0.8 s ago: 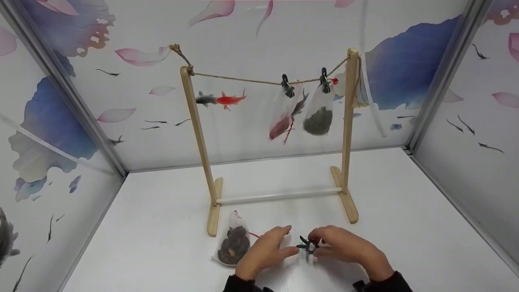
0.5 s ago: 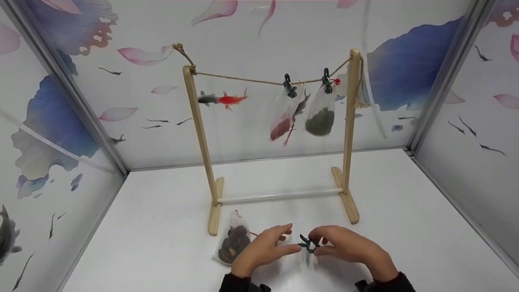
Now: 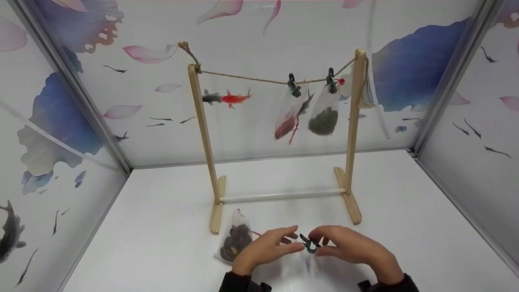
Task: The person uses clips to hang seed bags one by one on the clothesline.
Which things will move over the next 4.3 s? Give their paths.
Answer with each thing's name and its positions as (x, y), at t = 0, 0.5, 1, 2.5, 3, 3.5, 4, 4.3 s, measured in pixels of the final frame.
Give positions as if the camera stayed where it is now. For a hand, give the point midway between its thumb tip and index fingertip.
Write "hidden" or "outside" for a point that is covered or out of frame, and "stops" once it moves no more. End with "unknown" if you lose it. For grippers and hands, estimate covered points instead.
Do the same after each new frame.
dark green spring clip: (310, 243) (310, 243) (310, 242) (304, 234) (303, 236) (301, 236) (280, 226) (245, 216)
left hand: (304, 235) (306, 236) (307, 236) (303, 232) (300, 234) (299, 232) (275, 221) (242, 214)
right hand: (315, 247) (314, 246) (315, 244) (312, 240) (311, 242) (309, 243) (300, 248) (283, 244)

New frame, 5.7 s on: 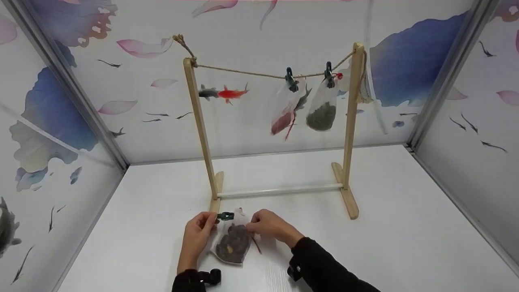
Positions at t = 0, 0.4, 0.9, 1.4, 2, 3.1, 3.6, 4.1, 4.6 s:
dark green spring clip: (225, 217) (226, 217) (227, 218) (231, 208) (226, 166) (217, 79) (221, 70) (224, 68) (228, 73)
mesh bag of large brown seeds: (234, 241) (235, 243) (236, 239) (249, 219) (255, 180) (242, 105) stops
left hand: (222, 216) (222, 216) (224, 216) (227, 205) (221, 164) (213, 80) (219, 69) (223, 63) (230, 70)
right hand: (254, 230) (252, 228) (252, 224) (257, 205) (260, 168) (253, 82) (251, 80) stops

